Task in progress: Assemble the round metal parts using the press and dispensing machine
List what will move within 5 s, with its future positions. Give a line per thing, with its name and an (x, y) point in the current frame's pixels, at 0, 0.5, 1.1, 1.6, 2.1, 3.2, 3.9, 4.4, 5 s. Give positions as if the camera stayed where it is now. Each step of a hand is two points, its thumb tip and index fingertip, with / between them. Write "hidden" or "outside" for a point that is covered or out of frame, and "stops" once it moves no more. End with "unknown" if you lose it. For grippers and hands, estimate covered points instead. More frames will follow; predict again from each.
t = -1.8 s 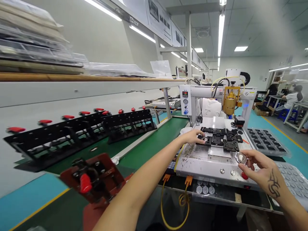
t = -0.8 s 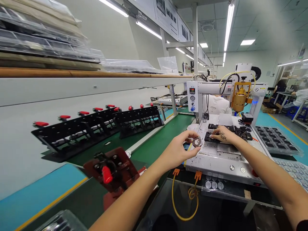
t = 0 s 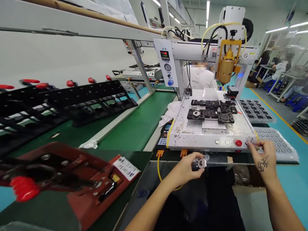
round silver watch case: (202, 164) (204, 171) (203, 170) (204, 164) (194, 172) (198, 177) (193, 175) (178, 181) (162, 174)
small round silver disc: (207, 157) (208, 162) (213, 163) (219, 164) (208, 171) (198, 178) (193, 174) (179, 181) (166, 171)
red-handled toggle press lever: (25, 189) (25, 189) (25, 189) (25, 189) (25, 189) (25, 189) (25, 189) (25, 189) (38, 197)
left hand: (201, 170)/(202, 160) (203, 179)/(207, 169) (203, 178)/(206, 169) (206, 172)/(206, 162) (194, 172)/(197, 164) (198, 178)/(202, 167) (193, 178)/(192, 161) (183, 178)/(182, 179) (72, 179)/(40, 218)
right hand: (248, 145)/(252, 147) (210, 162)/(207, 161) (213, 173)/(209, 173) (220, 163)/(219, 161) (210, 167)/(213, 172) (203, 173)/(207, 179) (197, 176)/(196, 176) (186, 186)/(178, 172) (171, 175)/(167, 163)

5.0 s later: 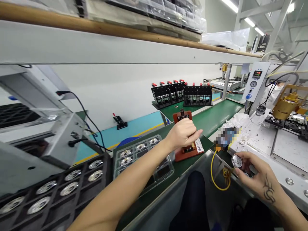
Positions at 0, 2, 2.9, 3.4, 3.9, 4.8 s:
round silver watch case: (237, 161) (184, 148) (186, 151) (186, 151) (186, 151) hidden
round silver watch case: (126, 162) (126, 162) (126, 162) (126, 162) (137, 148) (307, 165)
round silver watch case: hidden (67, 167) (5, 215) outside outside hidden
small round silver disc: (237, 161) (186, 148) hidden hidden hidden hidden
red-handled toggle press lever: (185, 130) (183, 102) (185, 125) stops
left hand: (202, 131)/(189, 139) (63, 172)/(62, 163) unknown
right hand: (236, 169)/(236, 157) (189, 149)/(193, 148) (185, 134)/(181, 133) (201, 151)/(202, 131) (235, 172)/(230, 162) (299, 171)/(300, 161)

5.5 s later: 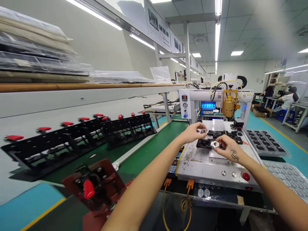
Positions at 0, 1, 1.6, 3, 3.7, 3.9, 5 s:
round silver watch case: (204, 131) (187, 161) (208, 205) (208, 205) (199, 208) (200, 210) (202, 216)
round silver watch case: (215, 145) (206, 131) stops
small round silver disc: (207, 193) (207, 193) hidden (224, 200) (210, 209) (206, 209) (200, 214)
left hand: (207, 135)/(206, 130) (188, 169)/(188, 154) (207, 211)/(210, 199) (209, 213)/(209, 199) (196, 207)/(201, 199) (196, 209)/(202, 200) (202, 218)/(205, 206)
right hand: (216, 148)/(216, 144) (228, 142)/(226, 140) (231, 196)/(226, 193) (224, 199)/(226, 199) (213, 205)/(219, 216) (210, 205)/(215, 215) (206, 212)/(211, 221)

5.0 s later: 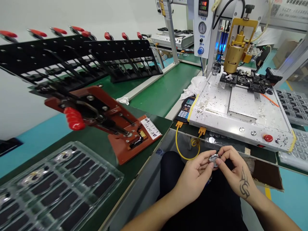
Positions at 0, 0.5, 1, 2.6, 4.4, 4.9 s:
round silver watch case: (215, 160) (212, 152) (205, 157) (141, 134) (124, 151) (124, 151)
small round silver disc: (215, 161) (214, 154) (204, 165) (135, 137) hidden hidden
left hand: (215, 163)/(218, 153) (210, 158)/(208, 142) (206, 156)/(203, 158) (135, 144)/(134, 142) unknown
right hand: (219, 159)/(222, 166) (213, 154)/(214, 155) (208, 164)/(202, 148) (149, 137)/(146, 130) (121, 142)/(80, 132) (163, 157)/(144, 150)

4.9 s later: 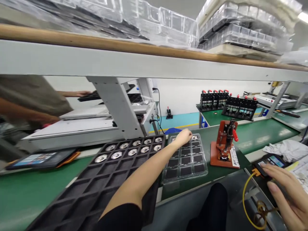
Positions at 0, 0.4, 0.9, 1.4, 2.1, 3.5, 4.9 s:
round silver watch case: (194, 137) (197, 133) (292, 198) outside outside outside outside
left hand: (194, 136)/(191, 136) (202, 136)/(200, 136) (290, 198)/(302, 205) outside outside outside outside

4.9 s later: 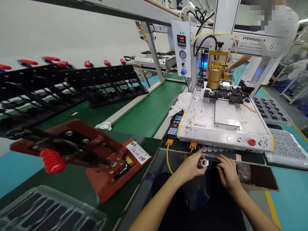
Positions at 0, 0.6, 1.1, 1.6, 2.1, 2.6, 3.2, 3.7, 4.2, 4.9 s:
round silver watch case: (205, 163) (202, 167) (204, 171) (205, 171) (205, 173) (206, 173) (202, 167) (196, 168) (184, 175) (166, 165)
small round silver disc: hidden (216, 165) (216, 169) (209, 173) (206, 175) (207, 174) (203, 166) (196, 168) (185, 174) (167, 163)
red-handled toggle press lever: (52, 161) (52, 161) (52, 161) (52, 161) (52, 161) (52, 161) (52, 161) (52, 161) (52, 161) (45, 171)
left hand: (204, 169)/(205, 162) (207, 174)/(202, 161) (203, 170)/(205, 162) (203, 172)/(205, 162) (204, 174)/(208, 164) (206, 176)/(209, 165) (199, 172)/(198, 155) (197, 170)/(195, 170) (185, 175)/(184, 173) (80, 152)/(62, 185)
right hand: (218, 168)/(216, 167) (216, 162)/(214, 161) (218, 166)/(219, 171) (212, 169)/(215, 174) (209, 170)/(212, 176) (210, 170)/(213, 176) (204, 171)/(204, 170) (199, 176)/(195, 158) (190, 180)/(178, 169) (169, 169)/(162, 157)

